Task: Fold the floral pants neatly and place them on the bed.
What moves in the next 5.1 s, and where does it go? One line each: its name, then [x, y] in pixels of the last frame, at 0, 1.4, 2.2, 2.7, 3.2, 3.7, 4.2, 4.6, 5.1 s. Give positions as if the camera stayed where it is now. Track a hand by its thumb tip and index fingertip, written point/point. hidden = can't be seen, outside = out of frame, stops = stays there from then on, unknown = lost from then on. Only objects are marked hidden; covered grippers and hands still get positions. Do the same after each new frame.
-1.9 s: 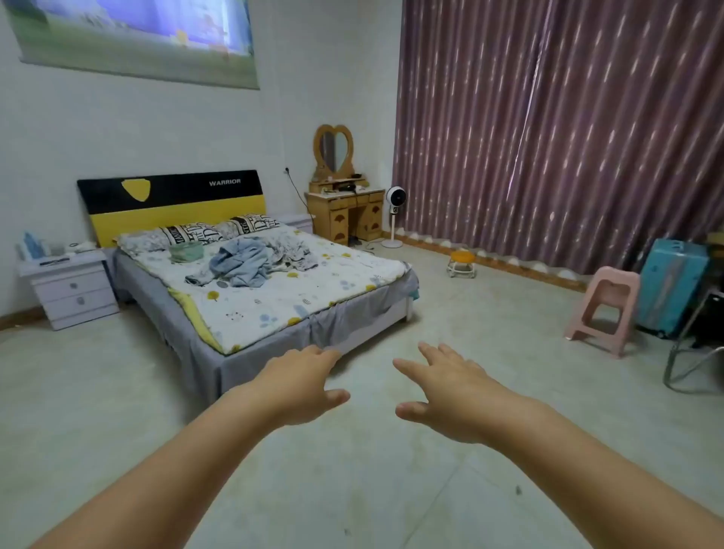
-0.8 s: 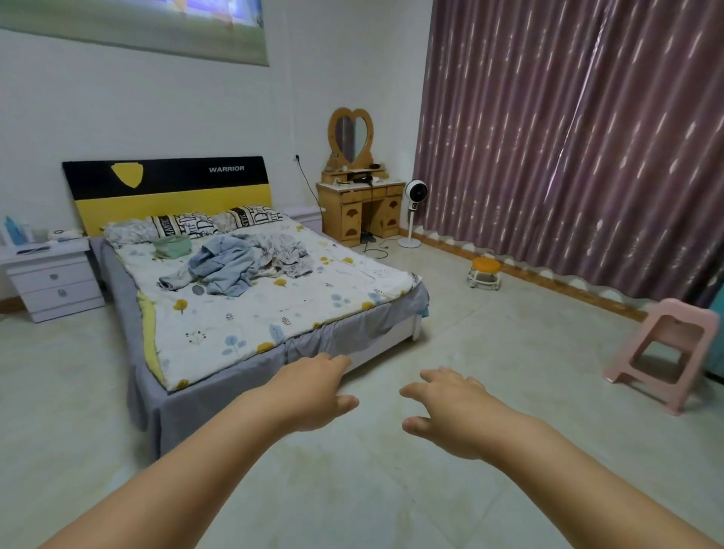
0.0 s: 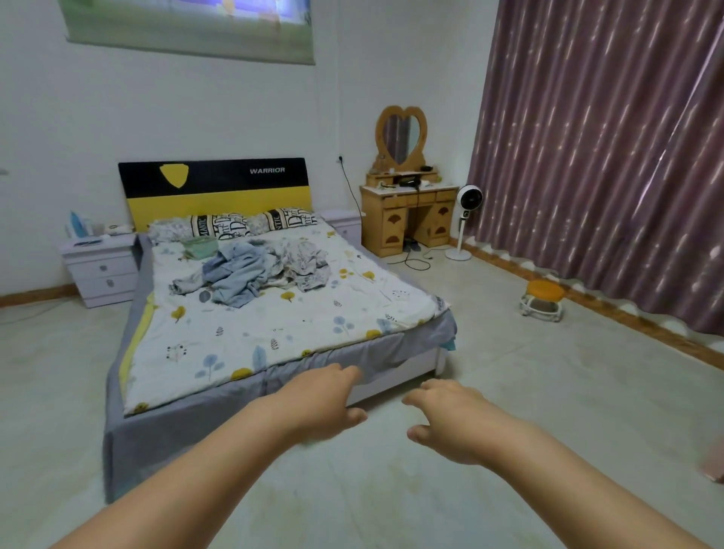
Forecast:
left hand: [369, 407]/[361, 374] [398, 276]/[386, 266] [345, 253]/[333, 241] [330, 241]/[317, 232] [287, 238]/[277, 232] [264, 242]/[258, 241] [264, 246]/[261, 246] [268, 258]/[266, 257] [279, 275]/[277, 264]
right hand: [401, 422]/[400, 393] [421, 273]/[410, 264] [367, 245]/[358, 239] [346, 235]/[336, 230] [305, 233]/[298, 231] [287, 235]/[283, 235] [288, 243]/[286, 244] [292, 255]/[288, 255] [289, 270]/[277, 259]

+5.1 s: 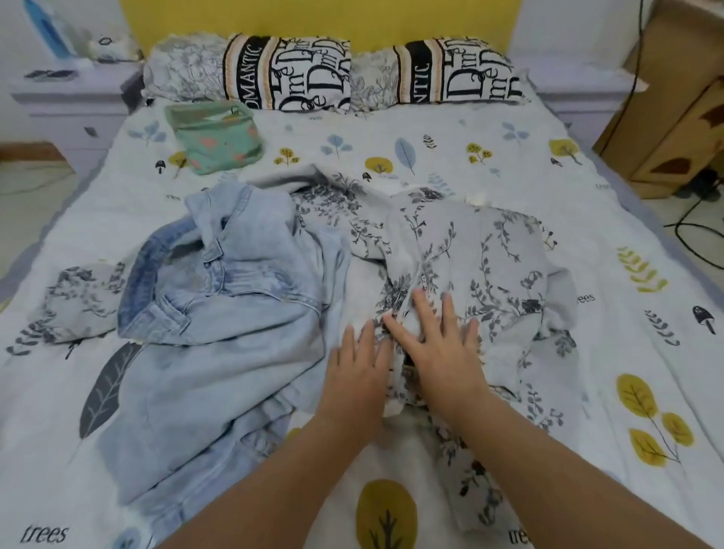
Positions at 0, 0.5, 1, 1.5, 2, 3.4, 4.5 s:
gray floral pants: [458, 294] [450, 313] [449, 348] hidden hidden hidden hidden
left hand: [378, 380]/[381, 322] [370, 401]/[370, 340] [257, 61]/outside unknown
right hand: [421, 365]/[387, 306] [424, 384]/[446, 385] [578, 267]/[662, 221] unknown

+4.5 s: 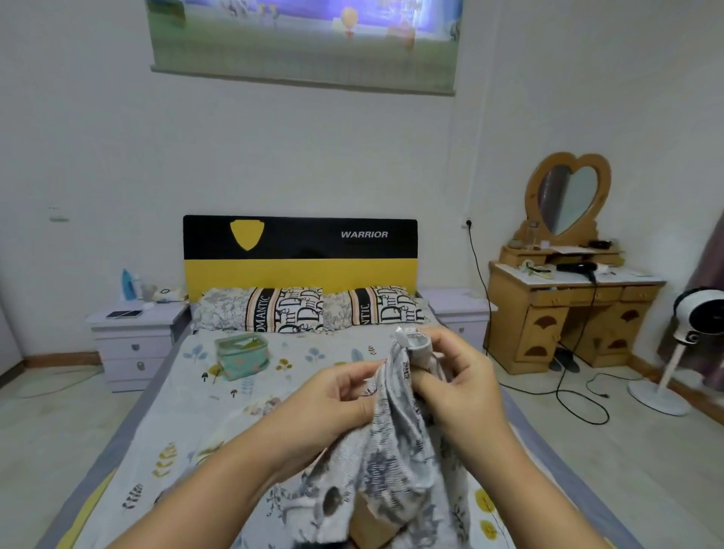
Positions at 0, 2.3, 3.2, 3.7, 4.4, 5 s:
gray floral pants: [385, 470] [446, 384] outside outside outside outside
left hand: [400, 405]/[415, 376] [368, 175]/[367, 154] [541, 408]/[546, 405] [554, 513]/[545, 505] [573, 524]/[580, 513] [582, 516]/[578, 508]
right hand: [393, 370]/[391, 351] [678, 251]/[709, 247] [711, 515]/outside outside outside outside/[612, 548]

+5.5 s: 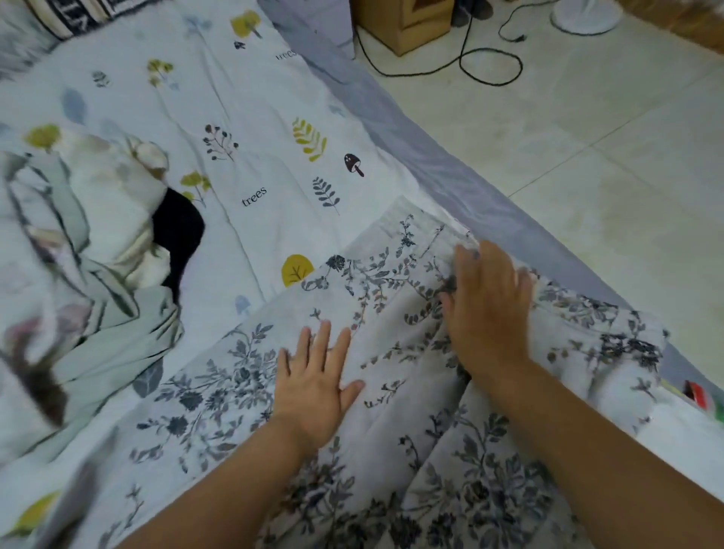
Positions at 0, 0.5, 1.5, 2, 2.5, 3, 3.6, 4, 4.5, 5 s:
gray floral pants: [396, 430] [297, 508] outside outside outside outside outside outside outside outside
left hand: [361, 371]/[341, 322] [171, 482]/[174, 459] outside outside outside outside outside outside outside outside
right hand: [447, 295]/[461, 253] [314, 408]/[304, 384] outside unknown

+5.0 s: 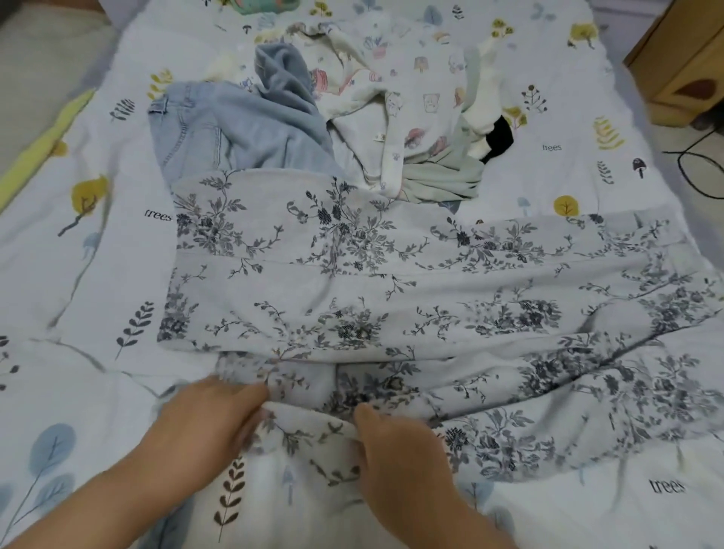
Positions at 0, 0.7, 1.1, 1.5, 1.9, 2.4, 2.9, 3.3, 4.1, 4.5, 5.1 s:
gray floral pants: [430, 328] [394, 349] [362, 347] [369, 342] [360, 339] [367, 336] [383, 327] [439, 339] [515, 322] [526, 278] [523, 260]
left hand: [262, 413]/[256, 428] [238, 405]/[244, 391] [168, 301]/[153, 290] [201, 375]/[181, 384] [121, 381]/[105, 380] [278, 397]/[287, 349] [377, 366]/[383, 367] [515, 395]/[512, 397] [582, 401]/[582, 379] [553, 261]/[551, 262] [466, 211]/[473, 208]
right hand: [361, 432]/[352, 420] [376, 387]/[372, 359] [348, 287]/[352, 282] [298, 429]/[310, 388] [286, 435]/[275, 413] [335, 397]/[344, 354] [410, 383]/[398, 363] [571, 406]/[551, 379] [679, 375]/[651, 365] [663, 270]/[673, 264] [665, 209]/[684, 211]

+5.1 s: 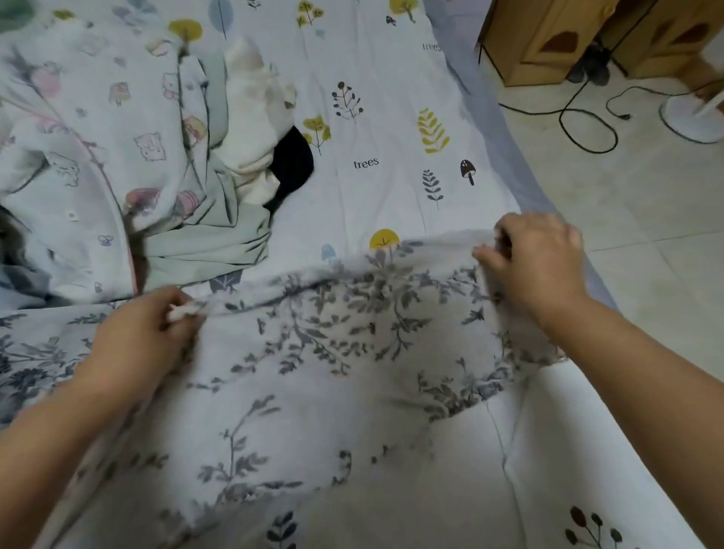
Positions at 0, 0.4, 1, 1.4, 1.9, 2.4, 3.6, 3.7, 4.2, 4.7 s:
gray floral pants: [283, 379] [303, 372] [318, 368] [325, 360] [307, 372] [220, 397] [76, 431] [79, 433] [136, 422] [71, 502]
left hand: [198, 316]/[193, 316] [211, 285]/[212, 294] [271, 285]/[256, 301] [348, 319]/[351, 280] [286, 348]/[282, 333] [171, 417]/[165, 400] outside outside outside outside
right hand: [477, 246]/[500, 245] [509, 265]/[519, 275] [528, 249]/[550, 248] [473, 262]/[499, 219] [433, 303]/[437, 282] [266, 402]/[250, 369] [123, 278]/[144, 249] [104, 317]/[118, 276] outside outside

